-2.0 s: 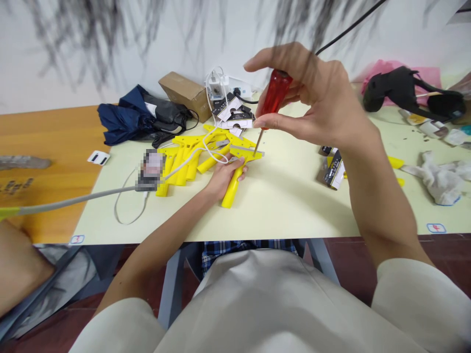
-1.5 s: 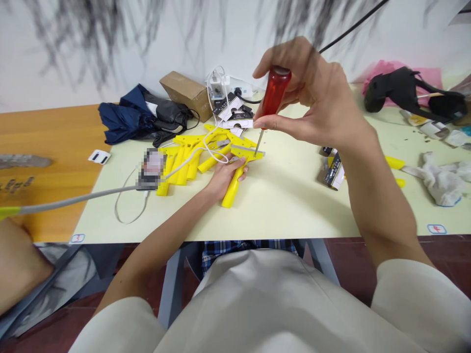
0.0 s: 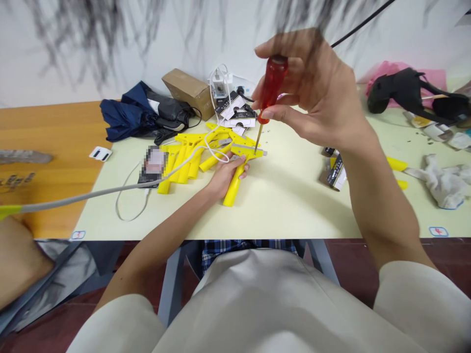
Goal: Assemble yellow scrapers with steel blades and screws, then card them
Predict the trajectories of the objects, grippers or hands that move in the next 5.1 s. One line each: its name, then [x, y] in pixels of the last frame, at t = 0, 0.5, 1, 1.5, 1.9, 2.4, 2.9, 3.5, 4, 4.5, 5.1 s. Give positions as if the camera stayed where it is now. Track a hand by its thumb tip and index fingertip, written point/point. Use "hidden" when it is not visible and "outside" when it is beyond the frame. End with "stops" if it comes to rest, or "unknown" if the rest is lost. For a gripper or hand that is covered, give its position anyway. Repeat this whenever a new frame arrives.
red-handled screwdriver: [269, 95] [276, 96] [278, 93] [280, 92] [280, 92] [280, 92] [286, 86] [273, 113] [263, 135] [264, 133] [337, 111]
yellow scraper: [240, 171] [240, 171] [239, 171] [240, 171] [240, 171] [240, 172] [241, 171] [245, 177] [243, 177] [242, 175] [284, 165]
left hand: [249, 158]/[243, 154] [250, 159]/[243, 154] [250, 159]/[243, 154] [250, 159]/[242, 156] [251, 159]/[244, 154] [251, 159]/[243, 154] [250, 159]/[242, 154] [252, 164]/[250, 160] [251, 163]/[250, 162] [250, 162]/[247, 160] [275, 174]/[278, 172]
right hand: [266, 131]/[258, 54] [262, 128]/[264, 68] [264, 116]/[268, 58] [261, 110]/[274, 66] [263, 108]/[280, 74] [257, 109]/[279, 74] [265, 99]/[303, 79] [250, 123]/[275, 122] [253, 147]/[273, 140] [252, 146]/[273, 140] [297, 141]/[345, 129]

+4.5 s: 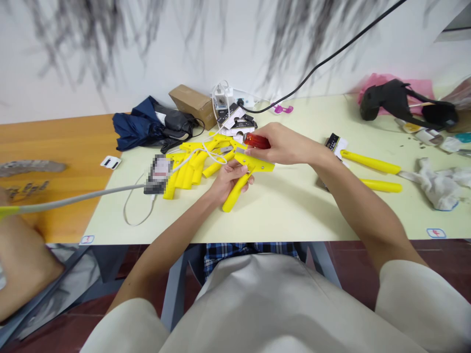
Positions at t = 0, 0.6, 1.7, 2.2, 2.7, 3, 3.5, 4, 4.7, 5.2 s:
red-handled screwdriver: [261, 142] [321, 124] [429, 62] [405, 64] [340, 96] [353, 83] [328, 103] [340, 98] [342, 98] [348, 87]
yellow scraper: [242, 180] [280, 171] [340, 100] [322, 100] [289, 128] [288, 122] [286, 136] [291, 131] [291, 135] [290, 128]
black and white packaging card: hidden hidden [242, 128] [252, 146] [257, 158] [260, 165] [261, 163] [259, 153] [261, 162] [262, 160]
left hand: [249, 168]/[246, 166] [272, 178]/[276, 177] [240, 124]/[231, 114] [254, 160]/[243, 127] unknown
right hand: [251, 154]/[269, 148] [289, 148]/[329, 138] [371, 83]/[431, 85] [349, 82]/[403, 83] [311, 112]/[349, 109] [316, 103]/[360, 101] [300, 122]/[342, 113] [307, 117]/[355, 109] [306, 118]/[358, 109] [311, 106]/[358, 105]

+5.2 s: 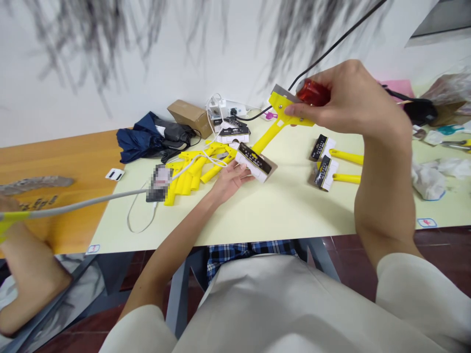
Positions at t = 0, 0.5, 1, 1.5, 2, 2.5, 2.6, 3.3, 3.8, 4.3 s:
red-handled screwdriver: [316, 94] [315, 101] [320, 104] [323, 111] [315, 122] [307, 134] [302, 132] [260, 142] [266, 140] [275, 131]
yellow scraper: [273, 131] [269, 139] [276, 143] [277, 150] [272, 154] [267, 159] [264, 159] [244, 182] [244, 184] [250, 178]
black and white packaging card: [255, 163] [255, 161] [259, 163] [260, 170] [259, 168] [254, 167] [254, 165] [249, 164] [253, 161] [258, 152]
left hand: [247, 165]/[247, 159] [252, 171]/[243, 161] [257, 176]/[254, 163] [259, 184]/[255, 163] [261, 182]/[255, 164] [260, 178]/[252, 161] [259, 177]/[251, 161] [249, 163]/[248, 165] [255, 169]/[251, 164] [254, 171]/[257, 167]
right hand: [289, 112]/[327, 108] [287, 117]/[330, 110] [291, 123]/[337, 112] [292, 133]/[319, 126] unknown

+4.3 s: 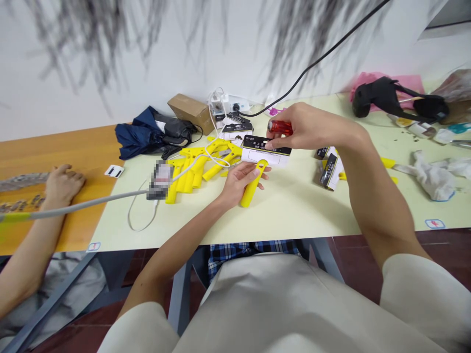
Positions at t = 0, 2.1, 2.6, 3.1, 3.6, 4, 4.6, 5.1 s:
red-handled screwdriver: [283, 127] [370, 116] [344, 135] [328, 147] [375, 185] [397, 194] [311, 176] [257, 186]
yellow scraper: [256, 177] [389, 157] [365, 169] [361, 167] [338, 182] [360, 186] [379, 185] [379, 185]
black and white packaging card: [266, 150] [386, 129] [340, 170] [340, 183] [319, 181] [340, 185] stops
carded yellow scraper: [386, 163] [386, 163] [364, 146] [356, 139] [352, 136] stops
left hand: [259, 170]/[262, 165] [256, 172]/[257, 170] [267, 186]/[272, 184] [350, 203]/[345, 178] [322, 197]/[324, 182] [325, 200]/[327, 185] [223, 163]/[223, 159] [229, 165]/[231, 154]
right hand: [268, 147]/[286, 140] [373, 123]/[377, 117] unknown

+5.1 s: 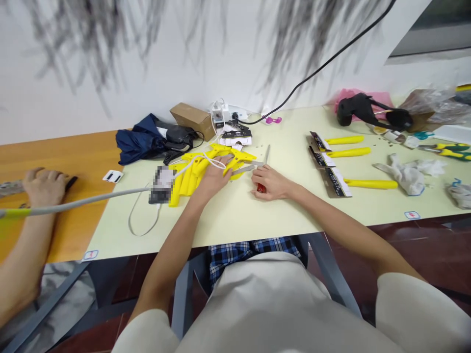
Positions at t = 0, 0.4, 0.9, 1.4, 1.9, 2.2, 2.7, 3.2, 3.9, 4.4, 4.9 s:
red-handled screwdriver: [262, 185] [266, 178] [266, 180] [293, 172] stops
yellow scraper: [230, 164] [244, 163] [259, 177] [273, 170] [274, 175] [276, 175] [267, 185] [268, 186] [269, 186] [272, 178] [277, 176]
steel scraper blade: [243, 170] [243, 170] [243, 170] [243, 170] [244, 169] [240, 167] [249, 159] [255, 164] [256, 166] [265, 157] [271, 153]
left hand: [231, 169]/[233, 159] [242, 165]/[243, 159] [257, 181]/[257, 178] [238, 174]/[236, 169] [239, 173]/[240, 172] [234, 167]/[235, 169] [239, 163]/[238, 167] [244, 166]/[243, 170] [308, 230]/[291, 235] unknown
right hand: [252, 193]/[258, 187] [255, 178]/[258, 180] [255, 168]/[259, 169] [263, 156]/[271, 156] [258, 163]/[261, 163] [260, 163]/[262, 161] [251, 175]/[250, 173] [250, 173]/[249, 171] [253, 167]/[256, 171] [263, 154]/[264, 162] [270, 150]/[272, 160]

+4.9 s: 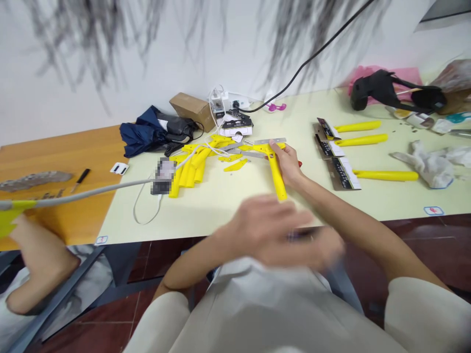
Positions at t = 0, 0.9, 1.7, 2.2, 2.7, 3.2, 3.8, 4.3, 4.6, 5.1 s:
yellow scraper: [274, 166] [268, 173] [267, 174] [263, 178] [259, 179] [258, 180] [259, 176] [261, 174] [263, 174] [261, 178]
steel scraper blade: [269, 141] [261, 150] [262, 152] [260, 155] hidden hidden hidden hidden hidden hidden
yellow clamp plate: [235, 166] [241, 162] [241, 155] [241, 150] [251, 155] [253, 155] stops
right hand: [268, 139]/[272, 150] [258, 153]/[262, 151] [260, 155]/[267, 148] [255, 158]/[257, 154] [256, 161]/[255, 154] [254, 160]/[255, 154] [256, 154]/[258, 152] [259, 150]/[260, 147] [259, 151]/[260, 148] [256, 153]/[258, 151]

